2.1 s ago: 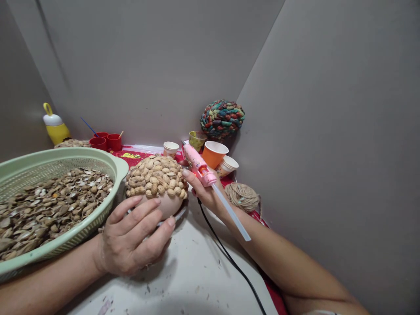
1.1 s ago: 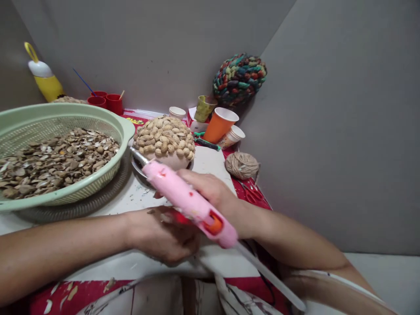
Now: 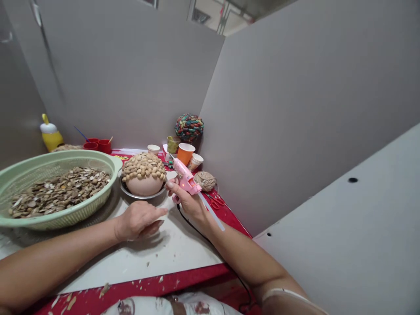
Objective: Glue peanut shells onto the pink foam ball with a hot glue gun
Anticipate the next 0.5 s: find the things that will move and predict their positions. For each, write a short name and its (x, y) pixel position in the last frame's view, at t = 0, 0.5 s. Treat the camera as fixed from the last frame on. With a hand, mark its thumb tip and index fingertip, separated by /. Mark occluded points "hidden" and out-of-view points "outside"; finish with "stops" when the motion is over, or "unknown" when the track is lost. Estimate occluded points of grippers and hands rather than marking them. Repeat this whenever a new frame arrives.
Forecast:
pink hot glue gun: (185, 176) (176, 186)
left hand: (160, 220)/(170, 214) (157, 201)/(161, 194)
right hand: (167, 182)/(169, 187) (158, 195)/(163, 197)

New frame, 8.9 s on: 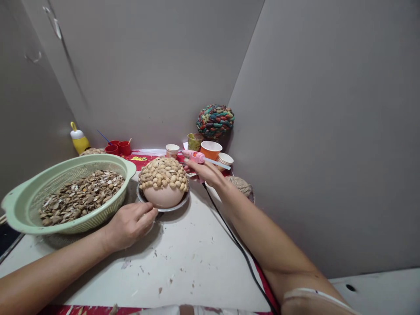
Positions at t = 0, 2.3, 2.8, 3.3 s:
left hand: (150, 219)/(158, 215) (95, 188)/(110, 181) (87, 187)/(87, 186) (97, 197)/(93, 195)

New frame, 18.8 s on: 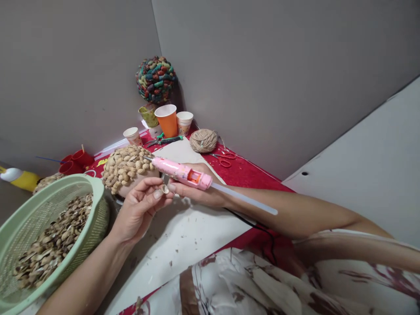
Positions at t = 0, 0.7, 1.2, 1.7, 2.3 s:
pink hot glue gun: (180, 172) (176, 184) (179, 177) (176, 187) (181, 178)
small nut shell: (165, 189) (167, 195) (171, 200) (168, 197) (166, 194)
left hand: (166, 193)/(161, 183) (171, 201)/(162, 193) (172, 203)/(164, 196) (169, 204)/(162, 196) (165, 200)/(153, 189)
right hand: (168, 188)/(174, 188) (170, 198)/(181, 196) (169, 201)/(172, 197) (171, 201)/(176, 198) (168, 198)/(174, 195)

